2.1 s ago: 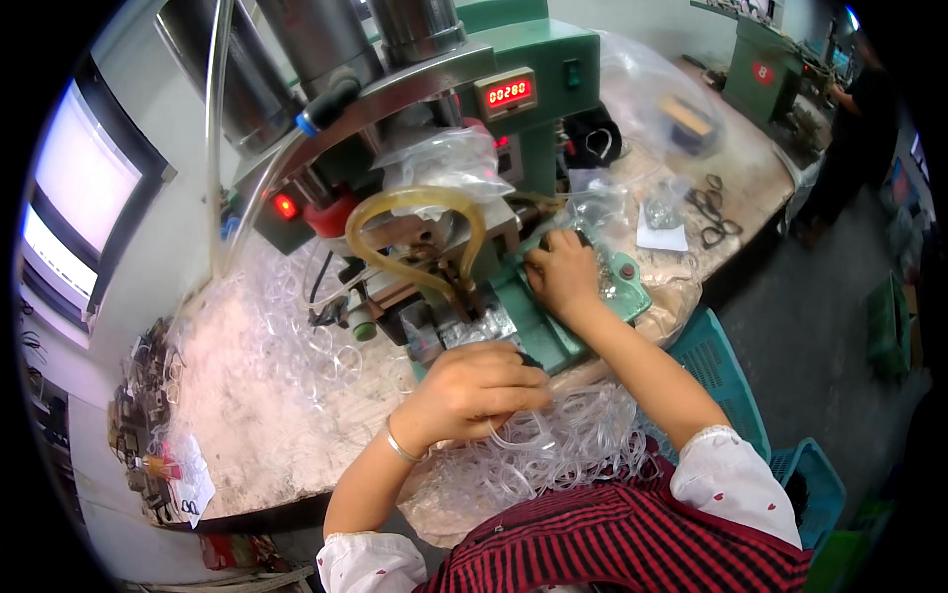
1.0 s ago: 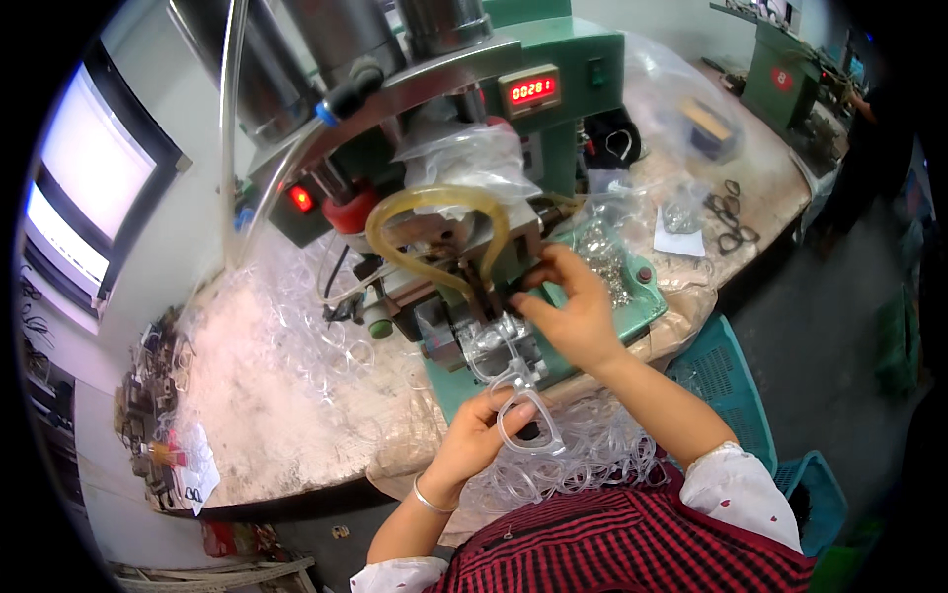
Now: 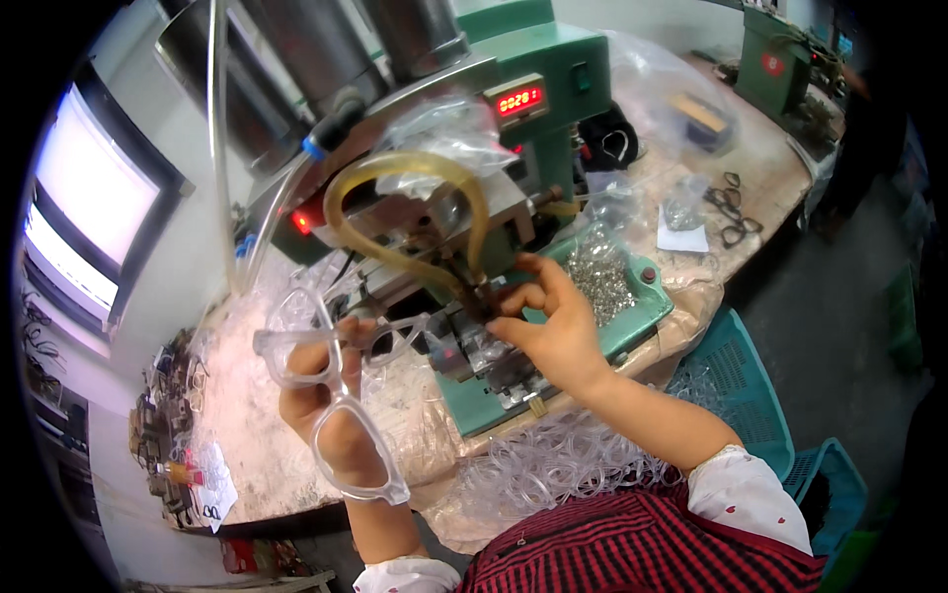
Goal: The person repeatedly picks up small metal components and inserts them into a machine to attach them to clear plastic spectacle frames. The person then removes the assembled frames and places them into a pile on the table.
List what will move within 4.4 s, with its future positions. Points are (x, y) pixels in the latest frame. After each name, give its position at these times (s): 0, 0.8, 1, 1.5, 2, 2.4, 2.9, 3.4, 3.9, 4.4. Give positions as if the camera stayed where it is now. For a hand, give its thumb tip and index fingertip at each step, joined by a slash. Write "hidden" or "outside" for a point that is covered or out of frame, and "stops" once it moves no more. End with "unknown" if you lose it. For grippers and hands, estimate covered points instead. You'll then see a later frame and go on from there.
clear plastic spectacle frame: (333, 394) (529, 399) (529, 399) (529, 399) (529, 399) hidden hidden hidden hidden hidden
clear plastic spectacle frame: hidden hidden hidden hidden hidden (331, 360) (375, 401) (439, 397) (528, 410) (525, 398)
left hand: (348, 357)/(341, 334) (481, 466)/(488, 444) outside (371, 358)/(359, 360) (405, 386)/(402, 379) (343, 370)/(351, 356) (348, 420)/(356, 396) (451, 395)/(451, 383) (529, 418)/(536, 394) (357, 439)/(353, 435)
right hand: (496, 324)/(511, 262) (609, 295)/(611, 289) (607, 283)/(604, 279) (618, 296)/(617, 287) (522, 318)/(531, 279) (509, 331)/(517, 279) (503, 341)/(508, 323) (530, 336)/(520, 306) (596, 295)/(602, 281) (587, 271)/(587, 259)

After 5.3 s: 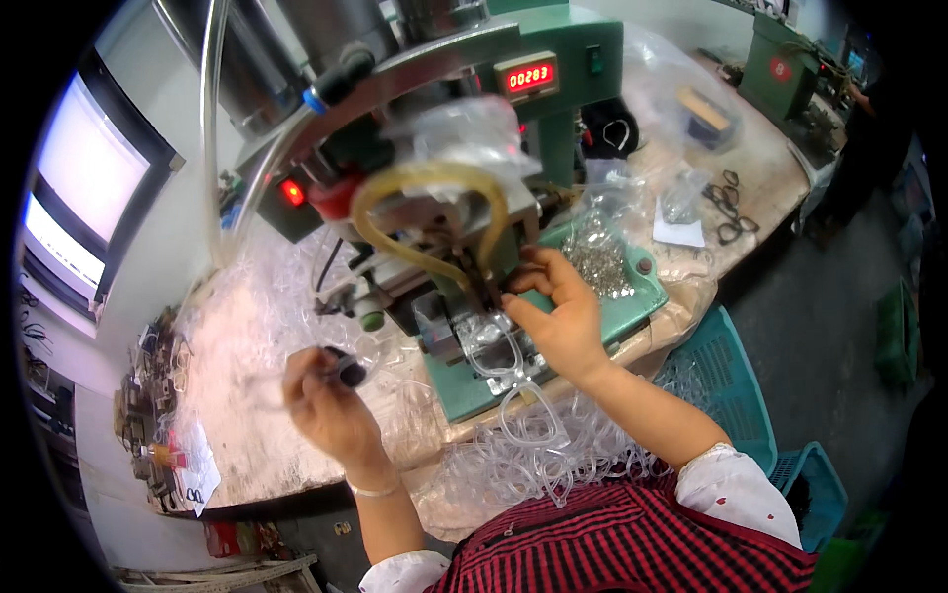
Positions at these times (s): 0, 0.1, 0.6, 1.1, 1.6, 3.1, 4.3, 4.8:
clear plastic spectacle frame: (308, 381) (325, 389) (518, 387) (519, 388) (519, 388) hidden hidden hidden
left hand: (305, 379)/(307, 351) (325, 391)/(320, 355) (519, 401)/(533, 376) (391, 464)/(377, 451) (386, 390)/(388, 377) (518, 360)/(531, 380) (357, 355)/(366, 349) (329, 353)/(329, 336)
right hand: (504, 301)/(514, 256) (491, 312)/(498, 258) (594, 278)/(597, 264) (610, 265)/(608, 260) (607, 279)/(605, 271) (580, 287)/(583, 274) (527, 294)/(525, 261) (494, 309)/(502, 260)

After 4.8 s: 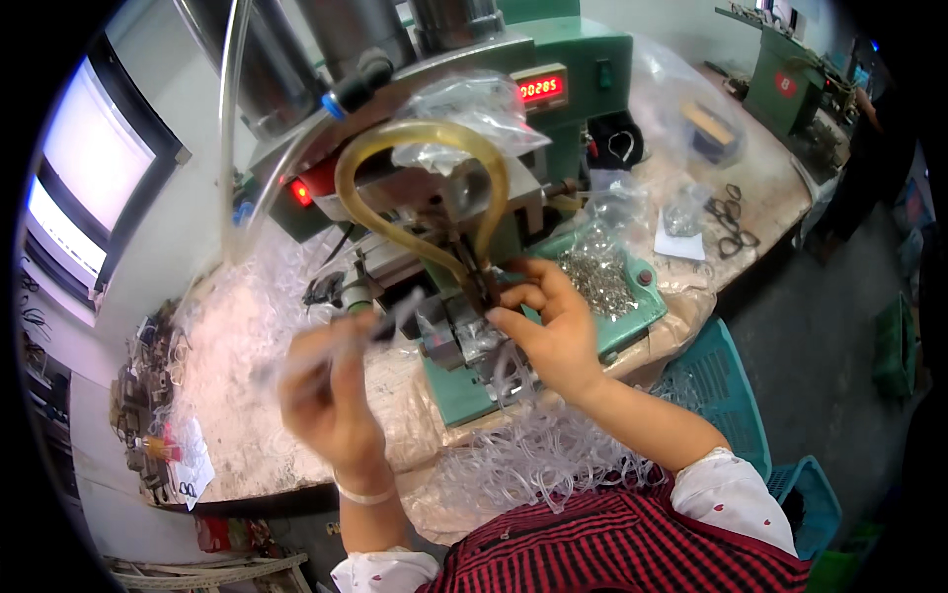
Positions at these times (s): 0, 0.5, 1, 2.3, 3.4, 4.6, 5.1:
clear plastic spectacle frame: (341, 344) (512, 395) (524, 395) hidden hidden hidden hidden
clear plastic spectacle frame: hidden hidden hidden (342, 335) (512, 395) (512, 395) hidden
clear plastic spectacle frame: hidden hidden hidden hidden hidden (340, 350) (520, 396)
left hand: (332, 353)/(333, 337) (514, 400)/(524, 388) (379, 440)/(367, 427) (323, 363)/(323, 336) (327, 373)/(323, 366) (337, 361)/(336, 335) (510, 400)/(522, 389)
right hand: (495, 315)/(505, 267) (593, 285)/(594, 273) (620, 275)/(617, 267) (495, 318)/(505, 268) (605, 264)/(601, 257) (495, 319)/(507, 269) (591, 292)/(594, 277)

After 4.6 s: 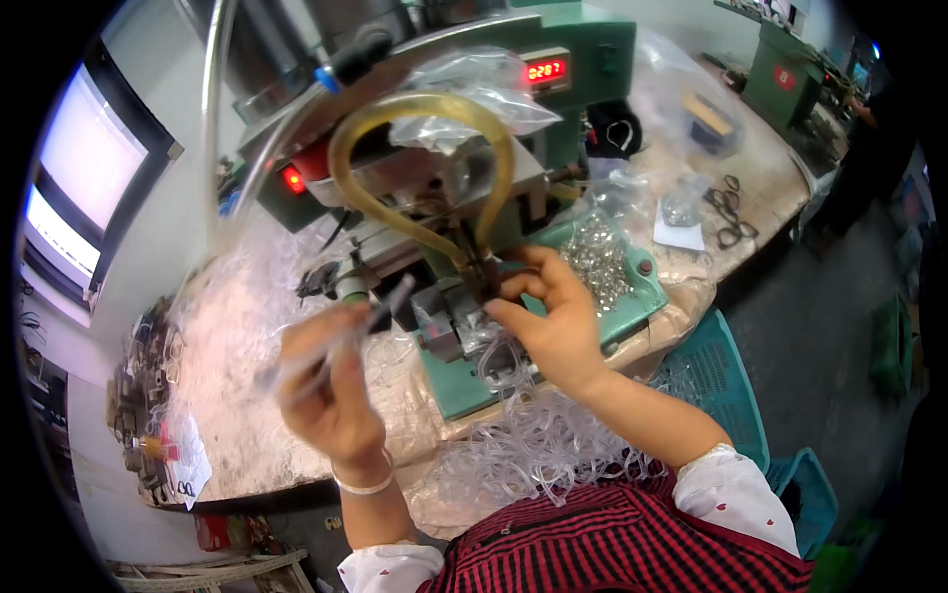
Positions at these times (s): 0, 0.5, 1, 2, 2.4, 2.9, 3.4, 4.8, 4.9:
clear plastic spectacle frame: (338, 341) (523, 387) (513, 384) (513, 384) (513, 384) hidden hidden hidden hidden
clear plastic spectacle frame: hidden hidden hidden hidden (345, 334) (523, 388) (511, 384) (511, 384) hidden
clear plastic spectacle frame: hidden hidden hidden hidden hidden hidden hidden (340, 319) (383, 377)
left hand: (334, 352)/(333, 325) (512, 392)/(525, 380) (377, 442)/(365, 424) (339, 370)/(377, 381) (296, 375)/(347, 343) (577, 438)/(517, 422) (388, 409)/(371, 398) (357, 340)/(349, 323) (412, 366)/(402, 351)
right hand: (497, 309)/(509, 257) (592, 282)/(595, 266) (618, 260)/(612, 258) (514, 297)/(514, 269) (494, 312)/(503, 259) (590, 275)/(590, 263) (636, 265)/(630, 257) (498, 313)/(506, 264) (509, 326)/(509, 272)

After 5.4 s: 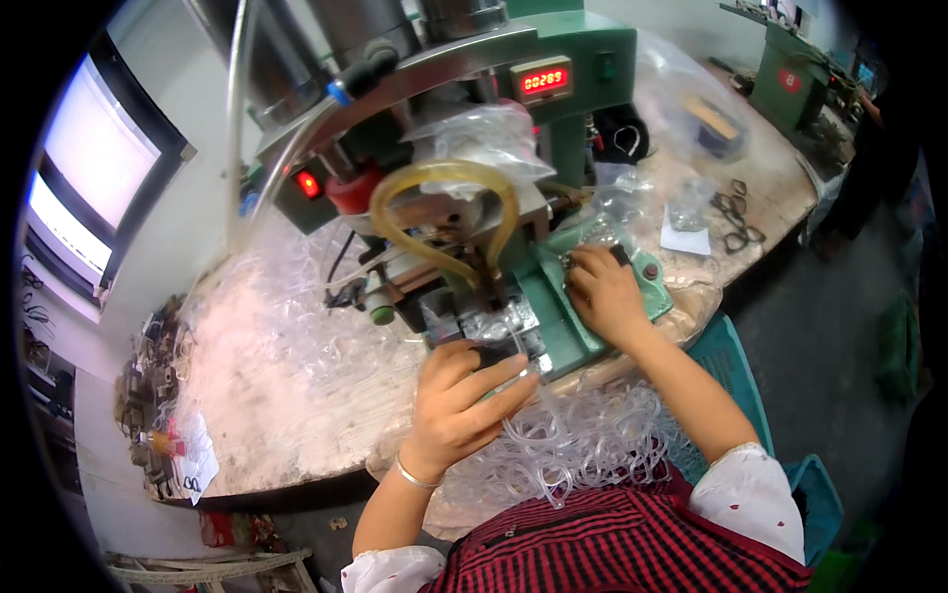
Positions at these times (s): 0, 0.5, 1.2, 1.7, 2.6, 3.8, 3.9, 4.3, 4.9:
clear plastic spectacle frame: hidden hidden hidden (337, 359) (520, 386) (517, 385) (517, 385) hidden hidden
clear plastic spectacle frame: hidden hidden hidden hidden hidden hidden hidden (382, 373) (521, 385)
left hand: (522, 396)/(531, 378) (314, 394)/(306, 386) (333, 345)/(338, 332) (332, 355)/(331, 336) (487, 412)/(499, 400) (366, 364)/(369, 359) (359, 365)/(361, 356) (399, 377)/(396, 357) (510, 403)/(522, 388)
right hand: (580, 285)/(582, 277) (604, 275)/(609, 269) (584, 273)/(581, 262) (504, 307)/(518, 261) (575, 270)/(576, 263) (517, 300)/(525, 268) (515, 301)/(527, 263) (513, 318)/(514, 272) (580, 270)/(586, 263)

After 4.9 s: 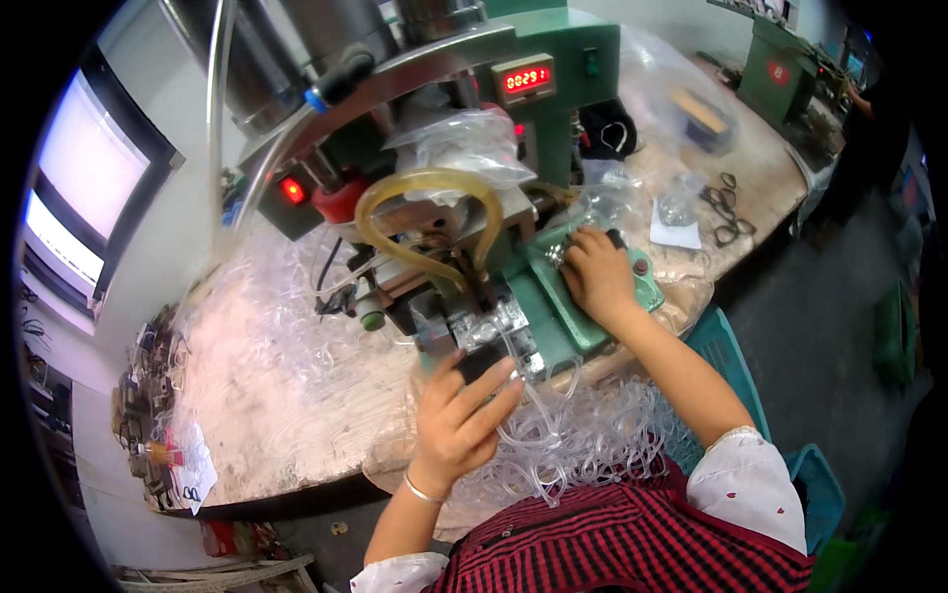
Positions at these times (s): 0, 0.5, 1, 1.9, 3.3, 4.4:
clear plastic spectacle frame: hidden hidden hidden (474, 393) (518, 373) hidden
left hand: (502, 404)/(512, 388) (342, 337)/(333, 328) (319, 335)/(326, 333) (464, 404)/(473, 386) (351, 312)/(346, 307) (271, 322)/(303, 301)
right hand: (568, 268)/(574, 261) (567, 249)/(566, 247) (591, 298)/(587, 289) (541, 344)/(547, 302) (583, 264)/(583, 254) (494, 305)/(507, 258)

